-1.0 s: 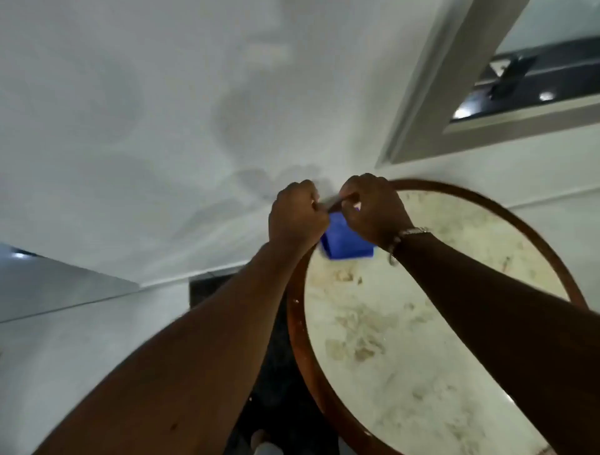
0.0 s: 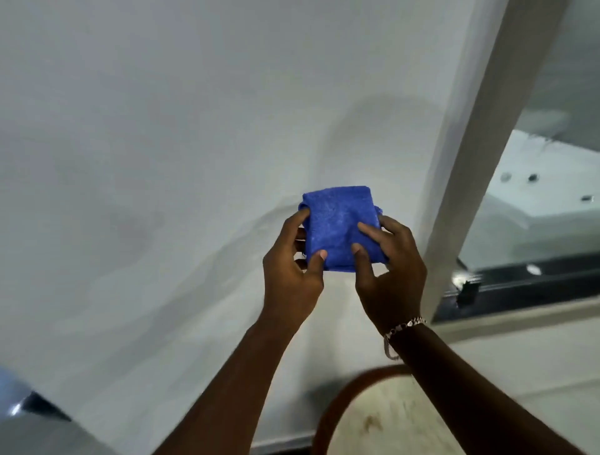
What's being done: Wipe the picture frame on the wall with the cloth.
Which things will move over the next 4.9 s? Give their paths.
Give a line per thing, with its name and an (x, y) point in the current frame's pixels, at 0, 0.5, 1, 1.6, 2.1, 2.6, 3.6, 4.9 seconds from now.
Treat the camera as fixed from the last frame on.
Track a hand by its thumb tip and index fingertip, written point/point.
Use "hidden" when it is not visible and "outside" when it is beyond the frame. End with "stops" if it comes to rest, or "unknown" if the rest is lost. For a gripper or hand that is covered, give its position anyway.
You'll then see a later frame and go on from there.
blue cloth: (341, 228) outside outside outside outside outside outside outside
left hand: (324, 250)/(306, 210) outside outside outside outside outside outside unknown
right hand: (359, 245)/(365, 227) outside outside outside outside outside outside outside

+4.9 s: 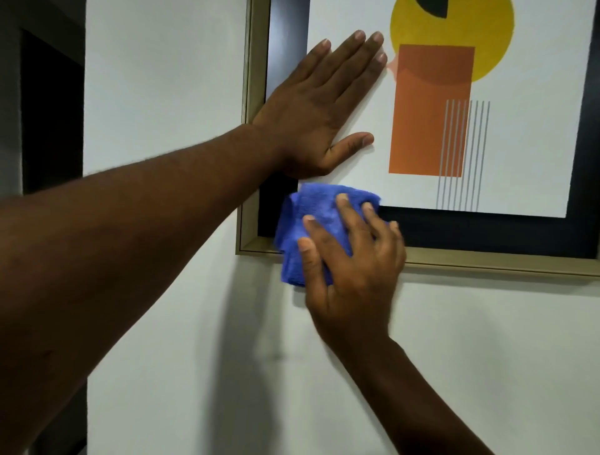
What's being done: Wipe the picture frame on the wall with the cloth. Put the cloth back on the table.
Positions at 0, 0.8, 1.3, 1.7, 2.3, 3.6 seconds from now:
blue cloth: (326, 232) (316, 239) (452, 257) (496, 253) (467, 258) outside
left hand: (371, 130)/(377, 50) (368, 132)/(372, 53) (366, 134)/(367, 53) (367, 146)/(359, 67) (446, 275)/(428, 242) outside
right hand: (303, 243)/(310, 222) (292, 248)/(312, 226) (440, 269)/(453, 243) (468, 262)/(481, 242) (480, 297)/(484, 234) outside

